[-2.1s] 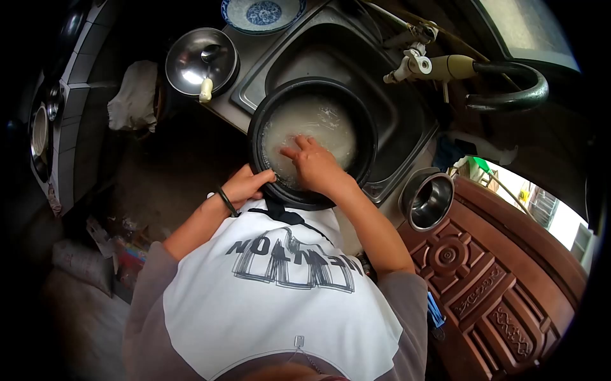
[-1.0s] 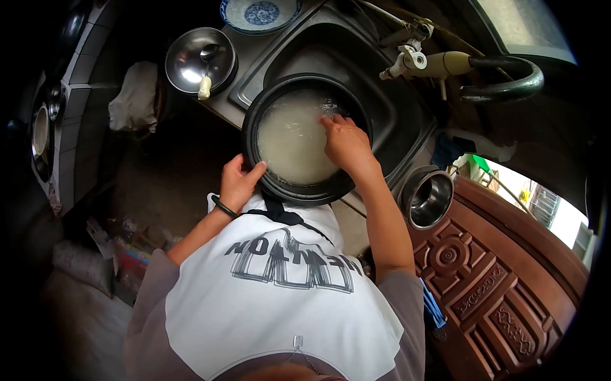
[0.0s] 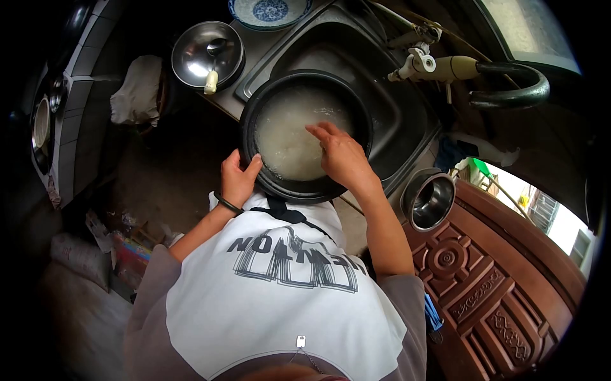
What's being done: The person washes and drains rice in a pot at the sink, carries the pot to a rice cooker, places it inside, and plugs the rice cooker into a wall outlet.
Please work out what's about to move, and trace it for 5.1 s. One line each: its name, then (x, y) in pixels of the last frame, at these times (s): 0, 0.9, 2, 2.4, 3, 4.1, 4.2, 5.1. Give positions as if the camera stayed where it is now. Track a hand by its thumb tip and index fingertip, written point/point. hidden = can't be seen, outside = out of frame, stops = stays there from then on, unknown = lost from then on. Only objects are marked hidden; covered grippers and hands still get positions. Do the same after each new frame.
black rice cooker pot with rice: (306, 136) (308, 140) (324, 130) (328, 128) (334, 127) stops
left hand: (259, 156)/(257, 158) (259, 149)/(256, 153) (282, 123)/(277, 133) (283, 116)/(280, 129) (286, 107)/(290, 122) (289, 104)/(296, 115) (289, 104)/(296, 115) (295, 101)/(303, 114)
right hand: (330, 151)/(312, 128) (318, 183)/(316, 180) (340, 171)/(336, 169) (347, 167)/(343, 166) (353, 163)/(348, 163) (359, 161)/(353, 162) stops

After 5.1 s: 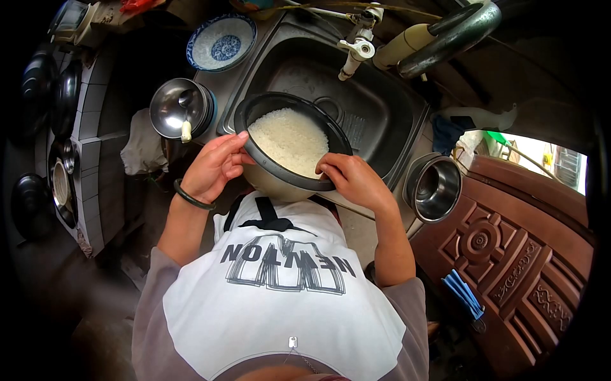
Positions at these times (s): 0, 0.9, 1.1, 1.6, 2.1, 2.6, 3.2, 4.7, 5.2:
black rice cooker pot with rice: (293, 145) (285, 154) (279, 162) (284, 165) (302, 109) (317, 106) (322, 102) (329, 106) (324, 103)
left hand: (241, 134)/(253, 142) (224, 161)/(232, 170) (237, 182)/(234, 189) (243, 194)/(242, 197) (279, 137)/(275, 146) (290, 129)/(288, 139) (291, 123)/(294, 129) (295, 125)/(292, 131) (291, 122)/(288, 131)
right hand: (326, 167)/(323, 169) (300, 193)/(303, 191) (293, 211)/(291, 206) (298, 210)/(296, 199) (332, 59)/(346, 51) (334, 113)/(347, 101) (329, 111)/(333, 101) (310, 109)/(309, 96) (319, 124)/(307, 109)

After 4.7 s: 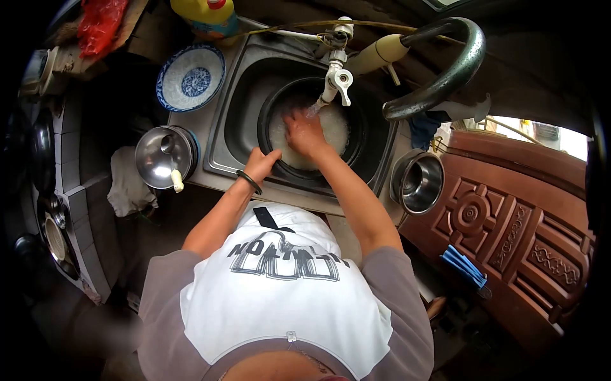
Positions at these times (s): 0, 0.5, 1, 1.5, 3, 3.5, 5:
black rice cooker pot with rice: (309, 129) (304, 127) (304, 124) (307, 126) (304, 130) (287, 156) (284, 177)
left hand: (280, 152)/(279, 159) (275, 150)/(274, 159) (276, 149)/(275, 157) (279, 149)/(276, 159) (276, 157)/(276, 163) (256, 190)/(257, 191) (266, 217)/(268, 215)
right hand: (290, 131)/(287, 118) (301, 145)/(288, 132) (310, 147)/(296, 132) (321, 128)/(313, 114) (341, 102)/(338, 80) (315, 163)/(322, 146) (285, 170)/(282, 150)

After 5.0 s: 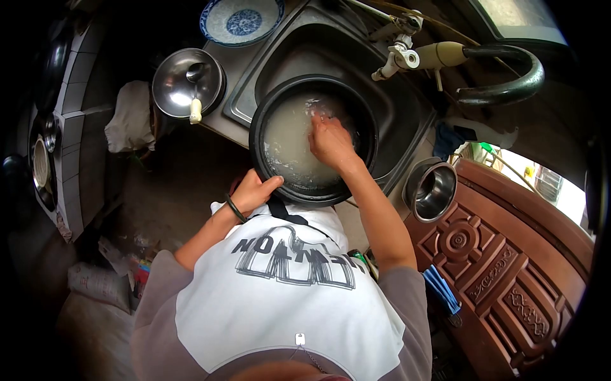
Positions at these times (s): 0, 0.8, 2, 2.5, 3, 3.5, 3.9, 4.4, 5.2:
left hand: (283, 178)/(284, 177) (281, 179)/(282, 177) (279, 180)/(283, 174) (280, 178)/(282, 178) (281, 177)/(285, 172) (280, 177)/(284, 176) (275, 166)/(269, 161) (273, 162)/(270, 163) (280, 153)/(276, 161)
right hand: (314, 135)/(315, 114) (320, 153)/(310, 130) (327, 161)/(306, 141) (310, 169)/(296, 160) (326, 156)/(313, 142) (315, 180)/(318, 179) (309, 188)/(310, 186) (311, 191)/(313, 191) (316, 185)/(317, 189)

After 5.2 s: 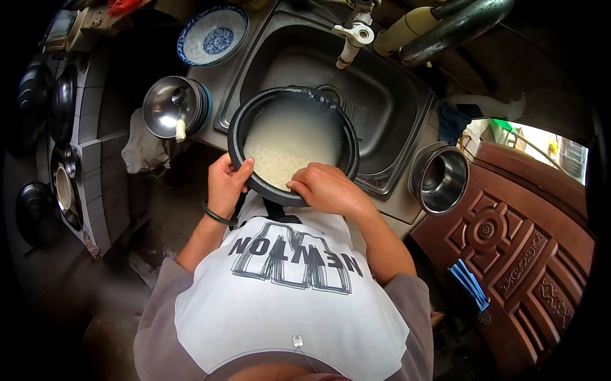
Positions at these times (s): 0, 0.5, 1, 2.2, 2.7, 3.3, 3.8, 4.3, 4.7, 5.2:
black rice cooker pot with rice: (293, 146) (293, 145) (290, 144) (292, 138) (293, 135) (291, 134) (291, 133) (289, 132) stops
left hand: (253, 158)/(251, 166) (248, 149)/(248, 166) (233, 141)/(243, 163) (237, 132)/(248, 150) (240, 127)/(250, 147) (241, 127)/(251, 147) (240, 122)/(252, 143) (234, 120)/(252, 140) (232, 115)/(256, 134) (228, 113)/(253, 130)
right hand: (294, 186)/(299, 189) (295, 182)/(302, 187) (294, 180)/(304, 187) (299, 173)/(308, 181) (301, 169)/(310, 178) (303, 167)/(309, 173) (304, 164)/(312, 172) (305, 160)/(310, 167) stops

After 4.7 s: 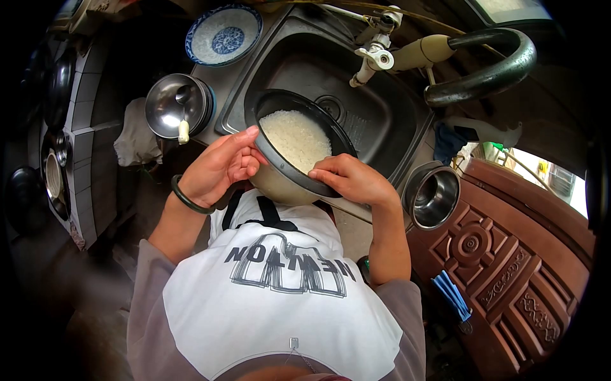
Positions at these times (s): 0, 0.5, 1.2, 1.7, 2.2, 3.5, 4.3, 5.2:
black rice cooker pot with rice: (300, 146) (298, 144) (296, 144) (296, 143) (295, 145) (284, 166) (285, 164) (286, 161)
left hand: (246, 126)/(268, 147) (242, 124)/(266, 144) (243, 119)/(267, 143) (243, 117)/(267, 141) (243, 120)/(266, 144) (251, 203)/(253, 202) (251, 199)/(252, 199) (251, 200)/(256, 196)
right hand: (313, 175)/(314, 180) (311, 173)/(316, 179) (311, 171)/(318, 180) (311, 171)/(320, 180) (313, 173)/(321, 181) (265, 192)/(259, 167) (283, 210)/(278, 194) (304, 191)/(305, 162)

